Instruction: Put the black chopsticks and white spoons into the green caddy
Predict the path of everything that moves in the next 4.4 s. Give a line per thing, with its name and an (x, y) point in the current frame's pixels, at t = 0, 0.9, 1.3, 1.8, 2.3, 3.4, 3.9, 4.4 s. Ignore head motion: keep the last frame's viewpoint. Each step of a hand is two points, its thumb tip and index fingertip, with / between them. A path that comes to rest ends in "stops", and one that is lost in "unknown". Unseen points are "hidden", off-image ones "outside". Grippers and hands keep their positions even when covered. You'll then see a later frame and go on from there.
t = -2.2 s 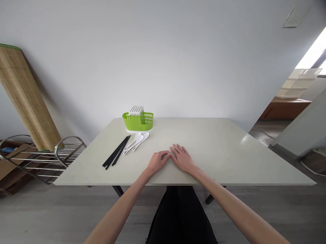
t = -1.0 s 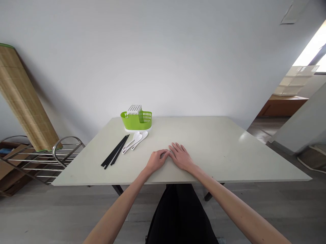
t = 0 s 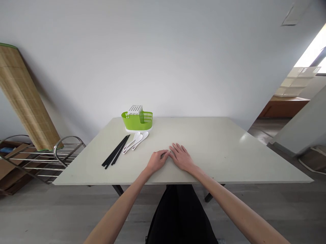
pair of black chopsticks: (114, 150) (114, 150) (114, 150) (114, 150) (114, 150) (114, 150) (117, 147) (144, 149)
pair of black chopsticks: (117, 152) (117, 152) (117, 152) (117, 152) (117, 152) (117, 152) (119, 148) (145, 150)
pair of black chopsticks: (120, 150) (120, 150) (120, 150) (120, 150) (120, 150) (120, 150) (120, 148) (146, 150)
white spoon: (142, 139) (142, 139) (142, 139) (144, 136) (176, 140) (196, 146) stops
white spoon: (135, 142) (135, 142) (135, 142) (142, 138) (173, 141) (193, 150) stops
white spoon: (133, 140) (133, 140) (135, 139) (137, 137) (169, 139) (186, 145) stops
left hand: (169, 153)/(172, 153) (168, 153)/(171, 153) (145, 144)/(142, 138) (145, 146)/(140, 140) (177, 151)/(172, 142) (192, 163)/(184, 149) (124, 147)/(120, 139) (148, 152)/(147, 144)
right hand: (169, 154)/(170, 147) (169, 154)/(169, 147) (172, 159)/(170, 151) (198, 165)/(192, 156) (215, 158)/(214, 150) stops

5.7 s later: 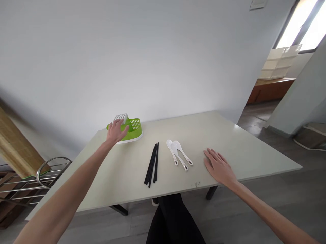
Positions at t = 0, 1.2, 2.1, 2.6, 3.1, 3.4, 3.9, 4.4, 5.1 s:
green plastic utensil caddy: (127, 131) (162, 128) stops
pair of black chopsticks: (150, 164) (150, 164) (150, 164) (148, 164) (144, 165) (135, 168) (139, 150) (150, 130) (151, 114)
left hand: (128, 126)/(123, 120) (156, 132)/(157, 126) (152, 154)/(148, 153) (151, 154)/(148, 153) (147, 157)/(146, 155) (139, 160)/(136, 161) (140, 151)/(139, 155) (146, 126)/(145, 129) (152, 114)/(150, 115)
right hand: (205, 160)/(203, 151) (205, 160)/(204, 151) (185, 135)/(186, 131) (186, 136)/(185, 132) (186, 137)/(186, 133) (186, 137)/(186, 133) (187, 136)/(186, 133) (187, 129)/(183, 132) (184, 130)/(181, 132)

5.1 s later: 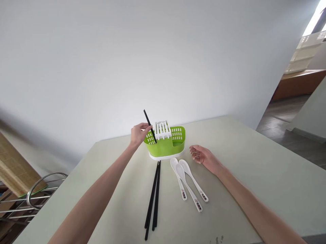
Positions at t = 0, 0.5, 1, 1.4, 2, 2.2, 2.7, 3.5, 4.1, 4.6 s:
pair of black chopsticks: (152, 199) (152, 199) (152, 199) (152, 199) (150, 201) (146, 203) (120, 192) (133, 160) (157, 159) (161, 162)
left hand: (152, 126)/(150, 127) (153, 128)/(153, 127) (135, 135)/(136, 137) (155, 184)/(150, 187) (155, 188)/(149, 191) (151, 190)/(147, 191) (123, 191)/(120, 196) (135, 160)/(135, 160) (154, 158)/(152, 161) (157, 161)/(158, 162)
right hand: (195, 147)/(190, 149) (194, 147)/(189, 149) (193, 147)/(189, 150) (193, 149)/(189, 152) (192, 151)/(189, 153) (192, 150)/(189, 153) (193, 151)/(190, 153) (190, 153)/(187, 154) (184, 163)/(182, 159) (182, 165)/(182, 162)

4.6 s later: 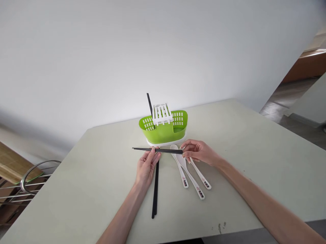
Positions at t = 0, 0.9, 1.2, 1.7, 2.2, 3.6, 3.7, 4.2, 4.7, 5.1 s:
pair of black chopsticks: (158, 150) (158, 150) (154, 150) (111, 100) (145, 115) (150, 114) stops
pair of black chopsticks: (156, 185) (156, 185) (156, 185) (156, 185) (156, 185) (154, 185) (149, 187) (127, 166) (149, 146) (159, 144)
left hand: (154, 149)/(155, 150) (157, 149)/(156, 151) (149, 149)/(150, 150) (118, 100)/(112, 102) (151, 117)/(145, 120) (158, 173)/(152, 173) (151, 175)/(148, 176) (127, 167)/(129, 168) (148, 142)/(146, 148) (155, 142)/(155, 146)
right hand: (183, 154)/(181, 150) (184, 149)/(184, 152) (184, 151)/(183, 152) (186, 146)/(183, 143) (186, 143)/(183, 143) (187, 143)/(184, 145) stops

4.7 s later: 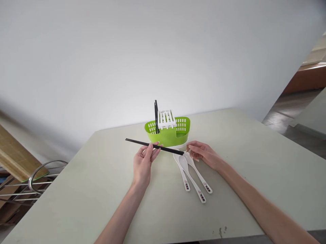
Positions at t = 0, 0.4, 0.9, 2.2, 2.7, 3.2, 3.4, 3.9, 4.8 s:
pair of black chopsticks: (155, 146) (165, 146) (166, 147) (153, 117) stops
white spoon: (197, 171) (197, 171) (197, 171) (197, 171) (197, 171) (196, 171) (198, 172) (167, 127) (139, 124)
left hand: (154, 143)/(152, 149) (160, 144)/(160, 148) (164, 145)/(162, 149) (155, 121)/(152, 122) (135, 124)/(134, 126) (129, 152)/(129, 156) (128, 154)/(129, 157) (126, 155)/(129, 158) (128, 158)/(130, 163)
right hand: (190, 147)/(187, 148) (192, 148)/(186, 147) (193, 150)/(187, 148) (193, 146)/(186, 144) (191, 145)/(189, 145) (187, 155)/(187, 153) (189, 155)/(190, 155) (173, 105)/(177, 106) (144, 122)/(144, 122)

